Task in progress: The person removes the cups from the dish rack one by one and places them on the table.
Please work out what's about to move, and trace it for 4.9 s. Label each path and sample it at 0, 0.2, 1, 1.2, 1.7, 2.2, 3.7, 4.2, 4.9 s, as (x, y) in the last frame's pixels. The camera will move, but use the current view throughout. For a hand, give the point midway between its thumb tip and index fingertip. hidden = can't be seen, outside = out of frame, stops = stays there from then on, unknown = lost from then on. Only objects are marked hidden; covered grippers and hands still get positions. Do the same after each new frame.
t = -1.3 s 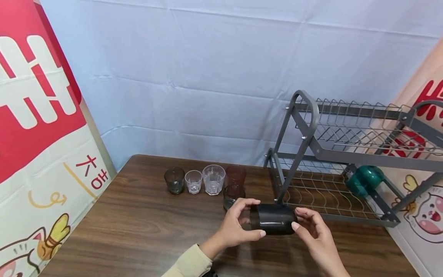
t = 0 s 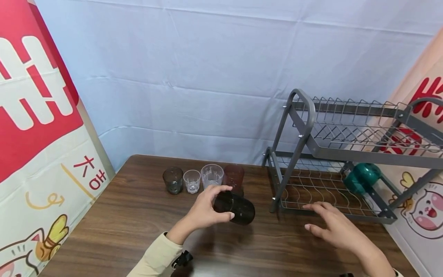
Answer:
tall black glass cup: (234, 208) (229, 207) (212, 204) (209, 202) (207, 199) (210, 197) stops
tall teal glass cup: (362, 178) (362, 178) (362, 178) (362, 178) (362, 178) (361, 176) (357, 176) (352, 177) (345, 185)
left hand: (238, 202) (233, 202) (218, 200) (215, 197) (215, 193) (218, 190) (223, 185) (221, 189) (227, 195)
right hand: (308, 217) (314, 211) (337, 192) (344, 188) (353, 177) (355, 170) (366, 162) (362, 167) (354, 173)

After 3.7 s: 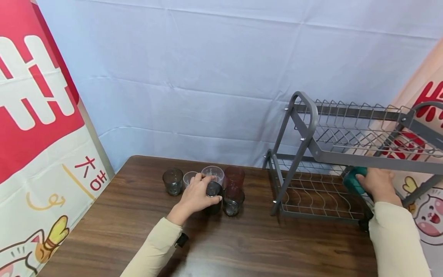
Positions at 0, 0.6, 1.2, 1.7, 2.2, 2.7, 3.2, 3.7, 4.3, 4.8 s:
tall teal glass cup: (359, 179) (354, 181) (347, 188) (340, 192) (329, 196) (314, 199) (296, 202) (281, 206) (266, 211) (253, 207)
left hand: (223, 187) (221, 191) (227, 197) (231, 198) (237, 201) (246, 205) (254, 207) (260, 207) (259, 208) (249, 202)
right hand: (369, 165) (364, 170) (356, 177) (351, 182) (340, 187) (325, 191) (312, 197) (299, 200) (286, 205) (282, 209)

